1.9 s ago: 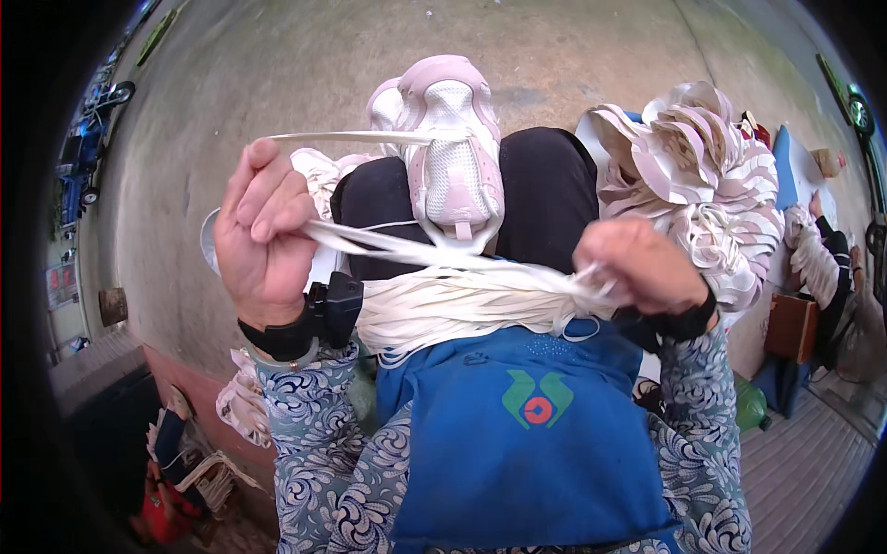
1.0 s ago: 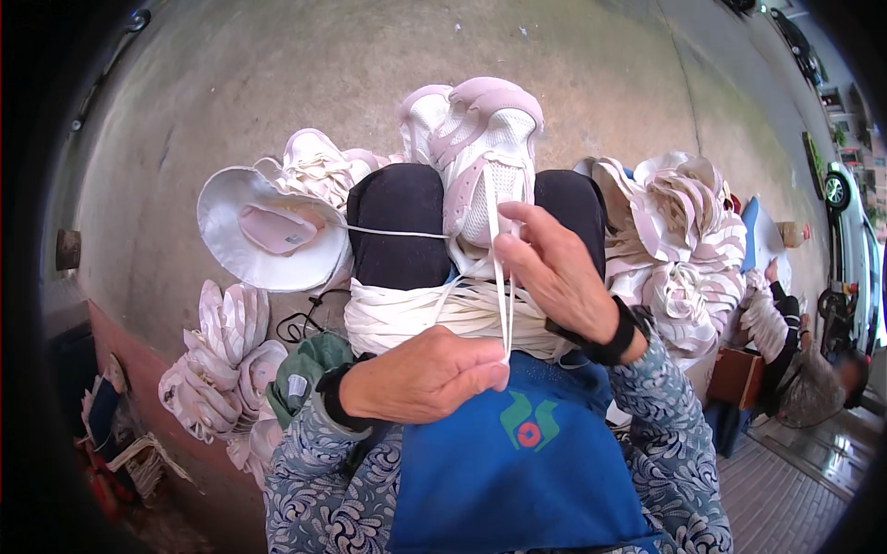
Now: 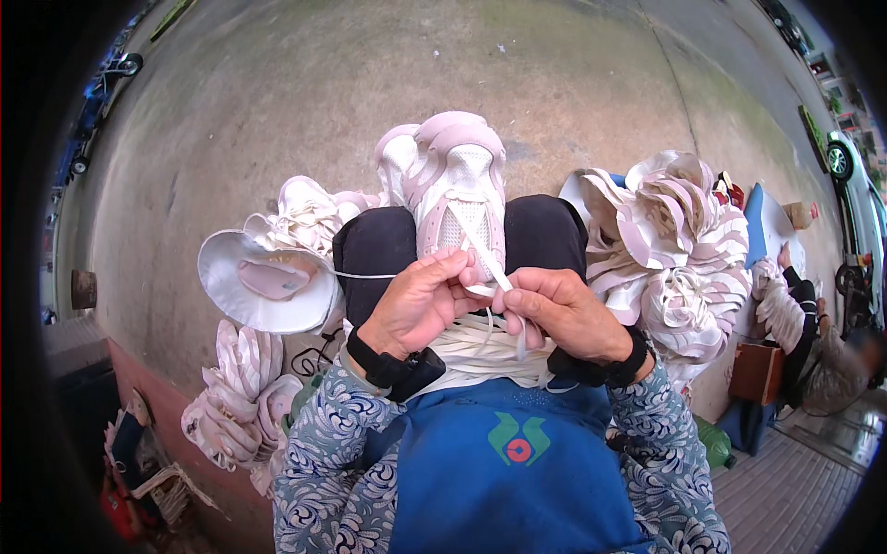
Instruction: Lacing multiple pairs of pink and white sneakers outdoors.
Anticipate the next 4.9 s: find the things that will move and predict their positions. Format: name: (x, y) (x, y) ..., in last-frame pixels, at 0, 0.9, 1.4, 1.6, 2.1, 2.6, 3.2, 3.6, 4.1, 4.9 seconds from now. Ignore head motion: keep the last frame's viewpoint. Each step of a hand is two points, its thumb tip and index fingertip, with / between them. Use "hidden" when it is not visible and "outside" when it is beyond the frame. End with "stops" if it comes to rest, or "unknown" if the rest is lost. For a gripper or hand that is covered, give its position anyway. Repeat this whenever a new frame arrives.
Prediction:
white flat shoelace: (482, 252) (463, 206) (455, 214) (457, 214) (461, 205) (461, 206) (465, 206) (465, 203) (466, 203) (473, 199)
left hand: (455, 250)/(470, 263) (110, 372)/(108, 353) (333, 252)/(349, 240) (403, 221)/(407, 214) (399, 191)/(395, 192) (418, 226)/(412, 221) (420, 201)/(416, 201) (427, 198)/(422, 200) (429, 199)/(425, 199) (445, 202)/(435, 195)
right hand: (507, 295)/(500, 315) (603, 210)/(597, 216) (528, 306)/(529, 295) (561, 287)/(562, 281) (554, 313)/(545, 289) (551, 289)/(549, 282) (513, 223)/(517, 219) (508, 213)/(519, 213) (504, 210)/(513, 214) (502, 242)/(511, 224)

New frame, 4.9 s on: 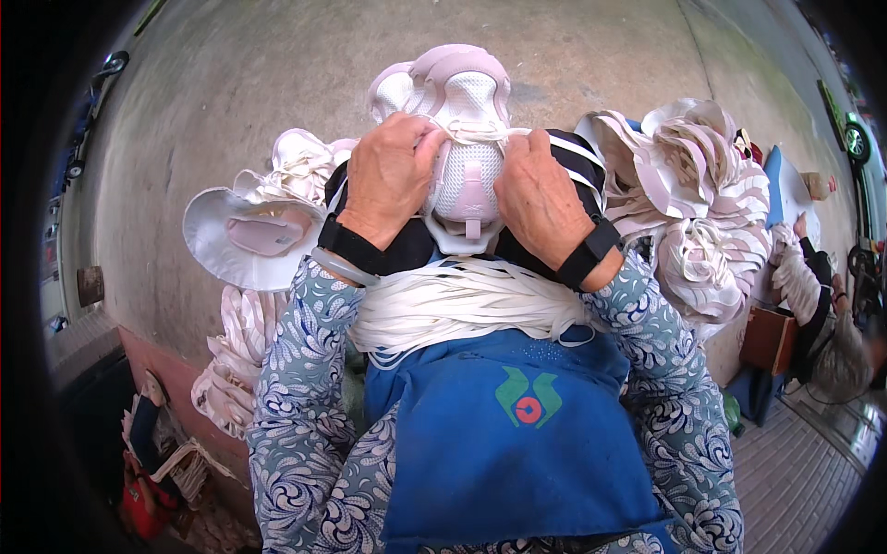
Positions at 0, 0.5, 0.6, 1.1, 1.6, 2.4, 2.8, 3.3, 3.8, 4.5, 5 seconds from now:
white flat shoelace: (474, 134) (464, 136) (463, 134) (462, 132) (463, 130) (475, 209) (498, 230) (504, 204) (478, 207) (454, 181) (443, 169)
pink and white sneaker upper: (464, 145) (464, 148) (463, 146) (458, 133) (453, 123) (457, 143) stops
left hand: (442, 138)/(431, 132) (427, 159)/(426, 144) (426, 159)/(426, 142) (422, 153)/(418, 134) (415, 137)/(411, 124) (454, 157)/(495, 186) (583, 412)/(595, 398) (428, 198)/(430, 202) (433, 144)/(419, 162) (464, 237)/(466, 248) (427, 184)/(456, 197)
right hand: (507, 181)/(517, 161) (505, 163)/(505, 141) (499, 173)/(499, 149) (409, 244)/(410, 231) (428, 151)/(437, 148) (439, 468)/(428, 463) (535, 240)/(519, 283) (530, 252)/(528, 281) (500, 275)/(501, 294) (483, 198)/(476, 191) (425, 216)/(425, 230)

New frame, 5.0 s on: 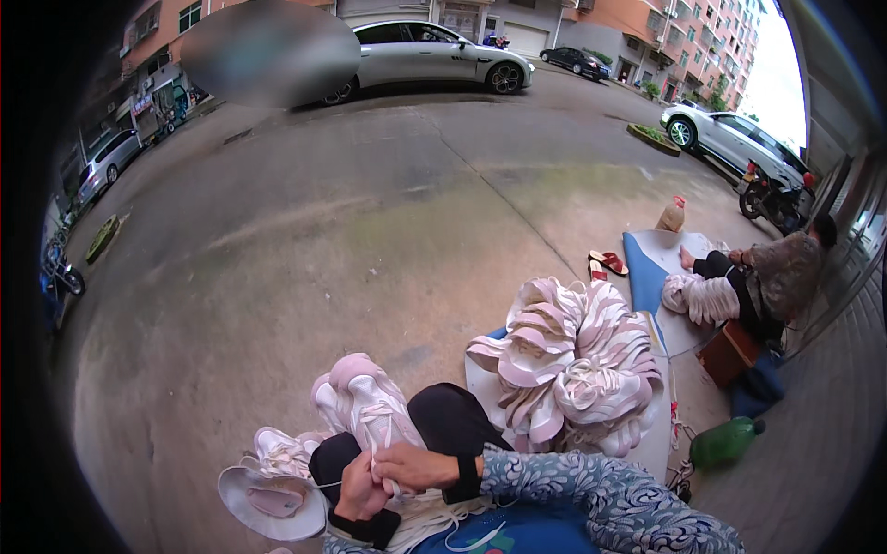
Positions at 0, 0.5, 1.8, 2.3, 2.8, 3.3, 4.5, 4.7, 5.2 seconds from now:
white flat shoelace: (377, 436) (377, 421) (382, 419) (383, 416) (379, 417) (381, 414) (381, 414) (380, 413) (363, 421)
left hand: (373, 449)/(393, 450) (279, 475)/(282, 492) (356, 443)/(355, 442) (346, 429)/(341, 431) (340, 438)/(339, 430) (362, 427)/(357, 431) (366, 426)/(360, 431) (358, 427)/(350, 432) (327, 431)/(327, 428)
right hand: (377, 466)/(382, 475) (450, 402)/(460, 413) (420, 408)/(417, 405) (459, 462)/(453, 453) (457, 419)/(459, 416) (443, 433)/(440, 429) (409, 415)/(411, 413) (406, 416)/(407, 413) (386, 421)/(393, 417)

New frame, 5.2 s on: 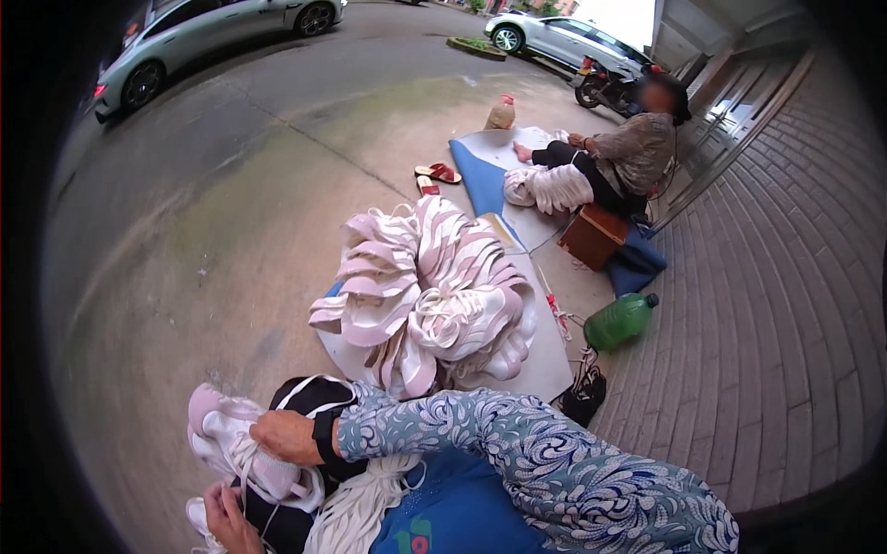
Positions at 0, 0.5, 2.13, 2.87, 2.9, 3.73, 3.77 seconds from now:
left hand: (223, 487)/(223, 482) (236, 487)/(240, 487) (244, 468)/(247, 471) (268, 485)/(242, 469) (265, 485)/(241, 468) (267, 479)/(263, 470) (275, 481)/(270, 471)
right hand: (264, 444)/(268, 437) (266, 444)/(265, 436) (287, 445)/(280, 439) (302, 482)/(301, 475) (311, 487)/(310, 481) (281, 437)/(273, 435) (280, 439)/(271, 438)

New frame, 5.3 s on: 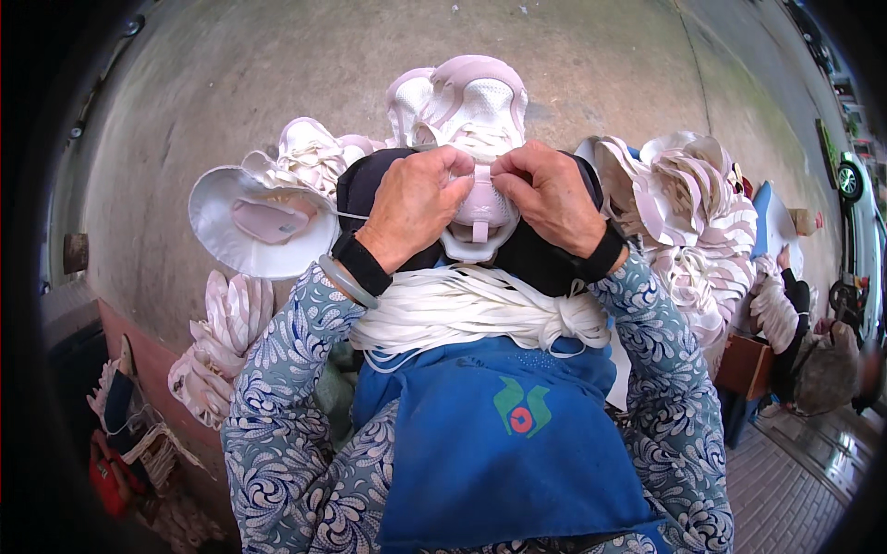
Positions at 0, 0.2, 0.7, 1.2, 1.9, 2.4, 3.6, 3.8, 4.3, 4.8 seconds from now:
white flat shoelace: (481, 143) (482, 142) (479, 141) (467, 164) (471, 154) (448, 183) (464, 172) (475, 171) (484, 158) (488, 154)
left hand: (465, 181)/(461, 167) (467, 179)/(464, 170) (469, 179)/(466, 167) (409, 198)/(414, 203) (476, 196)/(467, 219) (477, 326)/(452, 322) (168, 233)/(177, 249) (211, 213)/(220, 206) (459, 163)/(450, 146) (479, 177)/(464, 174)
right hand: (500, 182)/(500, 176) (499, 179)/(498, 176) (499, 175)/(496, 170) (499, 202)/(489, 172) (332, 411)/(338, 393) (503, 173)/(491, 158) (765, 206)/(738, 222) (693, 195)/(670, 210) (521, 183)/(521, 169) (516, 187)/(519, 167)

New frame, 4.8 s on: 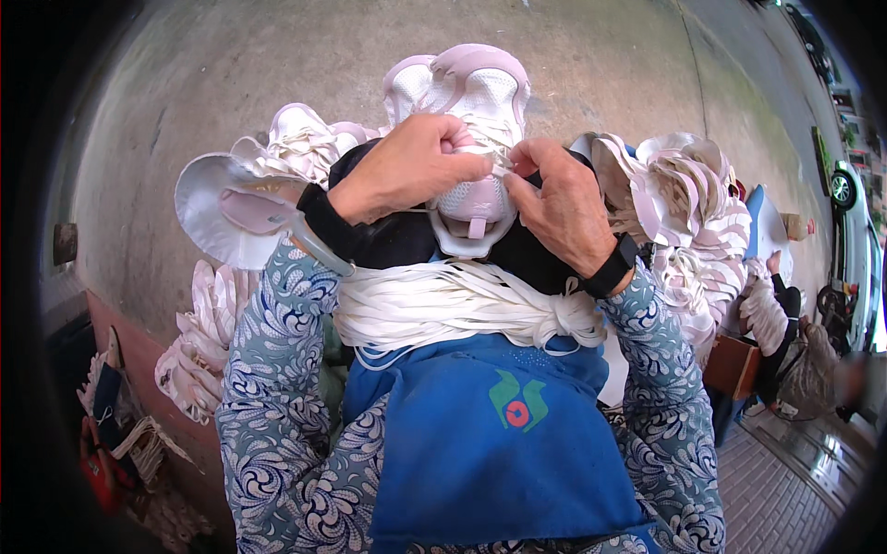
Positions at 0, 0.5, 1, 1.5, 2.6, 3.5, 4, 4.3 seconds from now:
white flat shoelace: (488, 147) (479, 147) (477, 149) (471, 154) (471, 166) stops
left hand: (478, 171)/(462, 166) (454, 129)/(452, 121) (450, 126)/(440, 156) (438, 135)/(439, 156) (434, 141)/(431, 153) (452, 148)/(447, 141) (451, 147)/(445, 141) (446, 138)/(442, 129)
right hand: (515, 182)/(519, 162) (510, 166)/(516, 157) (530, 141)/(534, 145) (504, 181)/(508, 162) (495, 194)/(503, 192) (505, 202)/(509, 214) (501, 205)/(505, 218) (498, 205)/(502, 218)

